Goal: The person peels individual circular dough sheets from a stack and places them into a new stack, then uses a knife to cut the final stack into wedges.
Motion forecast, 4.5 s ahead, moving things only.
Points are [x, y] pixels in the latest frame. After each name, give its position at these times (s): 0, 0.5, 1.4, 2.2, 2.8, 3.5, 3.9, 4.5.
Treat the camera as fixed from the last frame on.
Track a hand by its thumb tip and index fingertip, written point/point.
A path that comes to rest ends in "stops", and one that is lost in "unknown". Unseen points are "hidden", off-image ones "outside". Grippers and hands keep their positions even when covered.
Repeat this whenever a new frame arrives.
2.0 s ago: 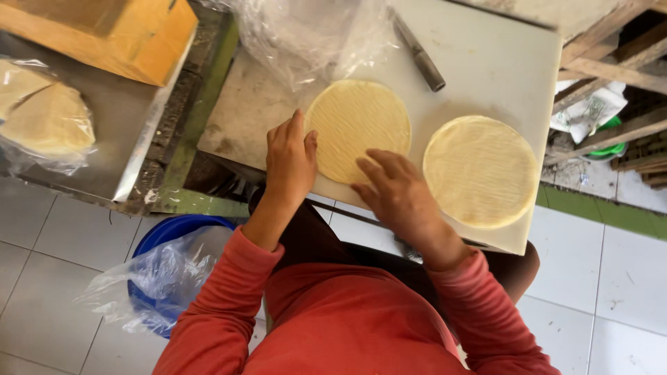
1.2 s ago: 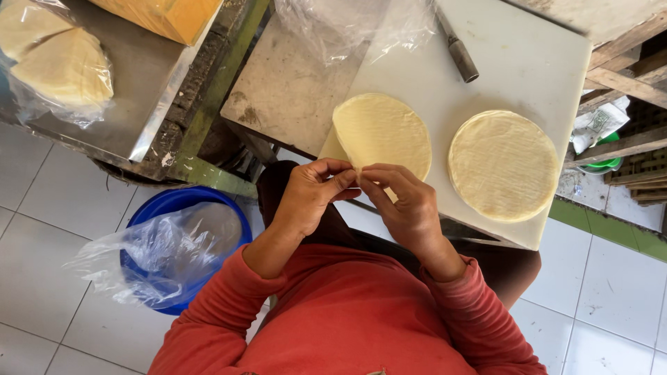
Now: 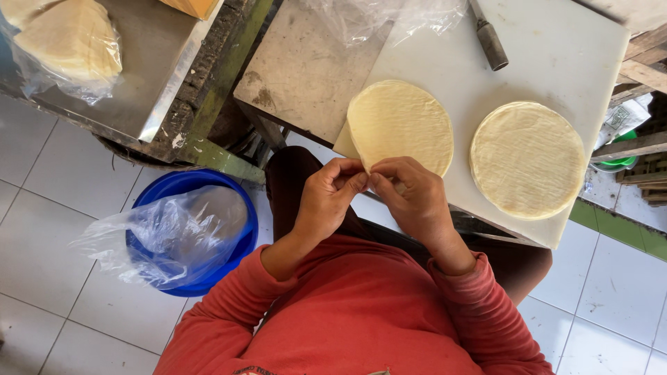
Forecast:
round dough sheet: [401, 127] [400, 128] [412, 127] [411, 130] [412, 119] [413, 117] [420, 121] [412, 131]
left hand: [366, 176]/[366, 168] [365, 175]/[363, 162] [379, 180]/[376, 163] [377, 184]/[363, 137] [377, 163]/[372, 129] [374, 151]/[369, 128] [364, 151]/[360, 129] [384, 136]/[387, 111]
right hand: [374, 177]/[374, 172] [379, 172]/[377, 171] [385, 164]/[382, 162] [390, 170]/[387, 164] [384, 161]/[391, 148] [375, 157]/[390, 135] [395, 150]/[396, 143] [395, 158]/[410, 134]

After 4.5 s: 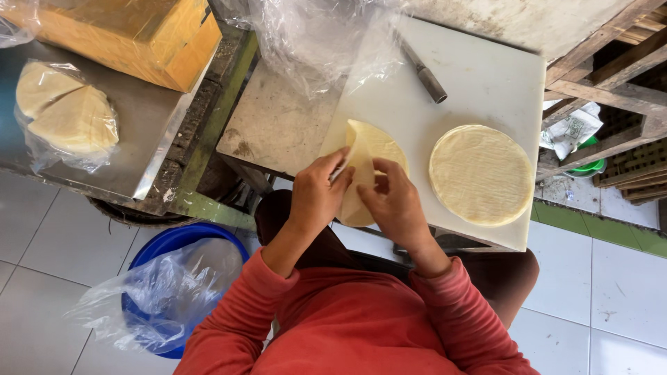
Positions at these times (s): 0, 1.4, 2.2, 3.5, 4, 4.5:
round dough sheet: [370, 162] [493, 183] [387, 167] [361, 190] [370, 181] [375, 197]
left hand: [349, 170]/[347, 150] [352, 104]/[345, 116] [330, 131]/[386, 125] [334, 189]/[358, 150] [354, 169]/[364, 158] [359, 178]/[368, 176]
right hand: [362, 188]/[371, 165] [581, 162]/[561, 168] [399, 192]/[408, 175] [360, 185]/[369, 161] [376, 197]/[377, 187] [378, 186]/[385, 177]

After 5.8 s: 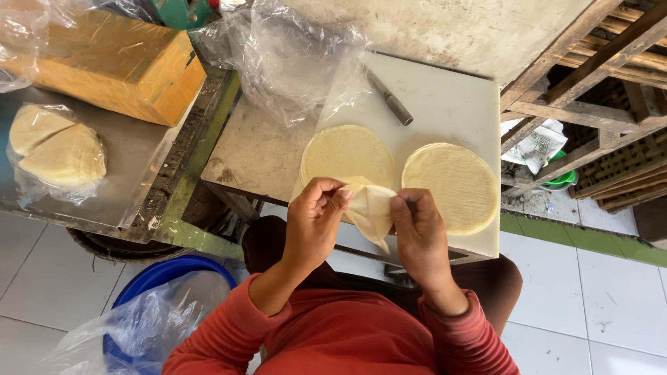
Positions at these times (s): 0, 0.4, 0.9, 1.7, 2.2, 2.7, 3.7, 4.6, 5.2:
round dough sheet: [375, 210] [390, 224] [409, 225] [457, 217] [554, 136] [467, 163] [479, 168] [479, 168] hidden
round dough sheet: hidden hidden [370, 219] [365, 200] [329, 185] [337, 180] [355, 172] [447, 205] [450, 187]
left hand: [353, 191]/[352, 188] [375, 207]/[378, 197] [382, 198]/[383, 198] [329, 156]/[344, 160] [307, 140]/[327, 141] [314, 142]/[332, 141] [343, 136]/[357, 136] [418, 159]/[421, 153] [414, 156]/[415, 140]
right hand: [392, 198]/[392, 199] [395, 202]/[390, 195] [401, 210]/[395, 206] [496, 198]/[473, 187] [524, 154]/[518, 158] [431, 202]/[436, 196] [422, 238]/[436, 212] [482, 233]/[482, 221] [497, 192]/[503, 180]

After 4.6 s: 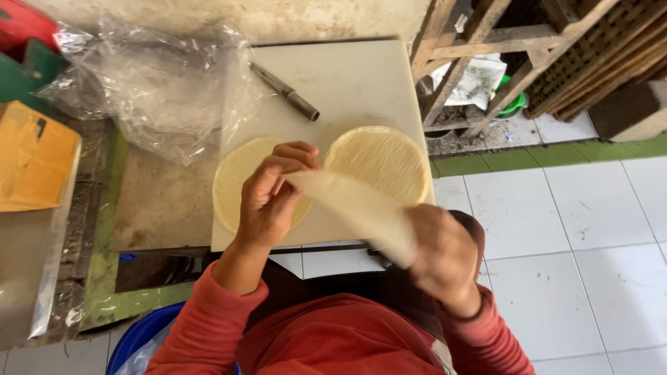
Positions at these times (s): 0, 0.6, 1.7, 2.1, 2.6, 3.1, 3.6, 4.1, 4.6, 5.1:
round dough sheet: [356, 211] [380, 173] stops
round dough sheet: [242, 177] [242, 177] [242, 177] [242, 177] [242, 177] [242, 177] [249, 195] [259, 202] stops
left hand: [306, 177]/[307, 169] [334, 152]/[331, 134] [340, 176]/[340, 152] [338, 176]/[339, 154] [319, 198]/[307, 171] [229, 242]/[219, 229] [228, 238]/[237, 227] [254, 240]/[262, 237] stops
right hand: [403, 228]/[399, 217] [425, 166]/[430, 151] [422, 169]/[426, 156] [422, 169]/[427, 155] [386, 193]/[396, 161] [253, 245]/[253, 223] [255, 230]/[249, 225] [257, 251]/[259, 235] [269, 233]/[271, 223] [266, 236]/[261, 232]

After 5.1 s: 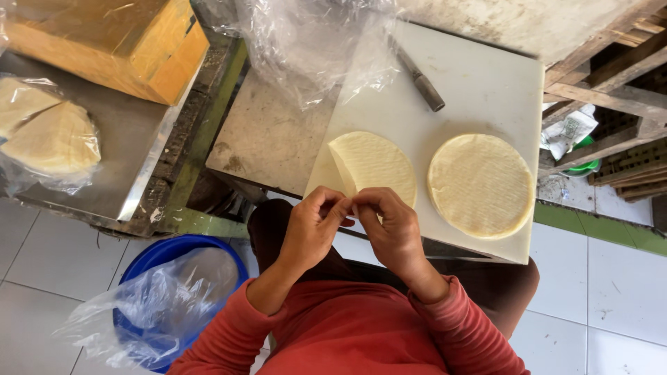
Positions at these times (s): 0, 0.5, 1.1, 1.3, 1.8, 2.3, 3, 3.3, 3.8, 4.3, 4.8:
round dough sheet: [373, 170] [372, 172] [382, 175] [385, 174] [380, 179] [382, 188] [374, 202] [371, 201] [382, 213] [406, 210] [443, 218]
left hand: [351, 202]/[348, 204] [351, 202]/[349, 198] [363, 204]/[363, 195] [360, 201]/[357, 193] [354, 191]/[351, 190] [363, 201]/[359, 188] [367, 199]/[368, 190] [369, 196]/[359, 177] [368, 184]/[372, 191] [341, 169]/[358, 171] [326, 161]/[351, 164]
right hand: [361, 206]/[358, 201] [360, 205]/[369, 200] [376, 197]/[381, 186] [375, 193]/[379, 189] [377, 195]/[373, 186] [377, 198]/[376, 190] [387, 193]/[387, 184] [376, 198]/[376, 191] [391, 186]/[383, 188] [440, 182]/[426, 187] [511, 200]/[476, 174]

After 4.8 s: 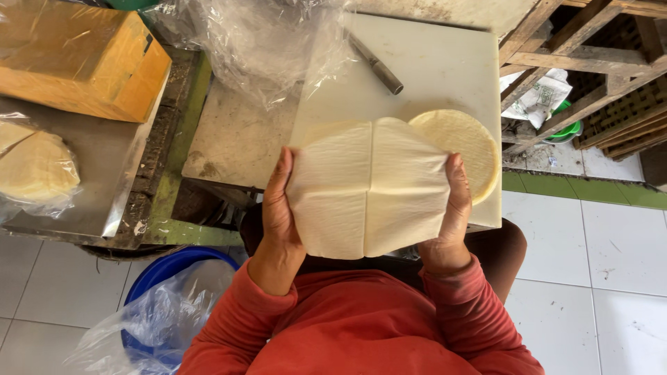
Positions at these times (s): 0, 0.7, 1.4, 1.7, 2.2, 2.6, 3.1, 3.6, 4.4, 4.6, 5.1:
round dough sheet: [407, 187] [562, 194] [488, 150] [456, 131] [467, 133] [449, 155] [446, 163] [448, 156] stops
round dough sheet: [329, 192] [326, 156] [331, 148] [331, 148] [331, 148] [331, 148] [331, 148] [331, 148] [319, 167] [320, 165] [343, 164]
left hand: [282, 151]/[308, 150] [307, 106]/[302, 108] [448, 131]/[450, 129] [436, 144]/[448, 130] [433, 141]/[440, 127] [428, 197]/[439, 182] [430, 209]/[433, 198] [439, 233]/[440, 189] [285, 154]/[269, 129] [285, 150]/[270, 123] [308, 151]/[295, 121]
right hand: [460, 156]/[429, 140] [608, 149]/[594, 157] [525, 124]/[510, 134] [509, 125]/[512, 129] [510, 145]/[504, 134] [488, 189]/[483, 175] [490, 202]/[485, 186] [468, 227]/[464, 183] [329, 127]/[334, 124] [327, 124]/[331, 122] [372, 148]/[373, 133]

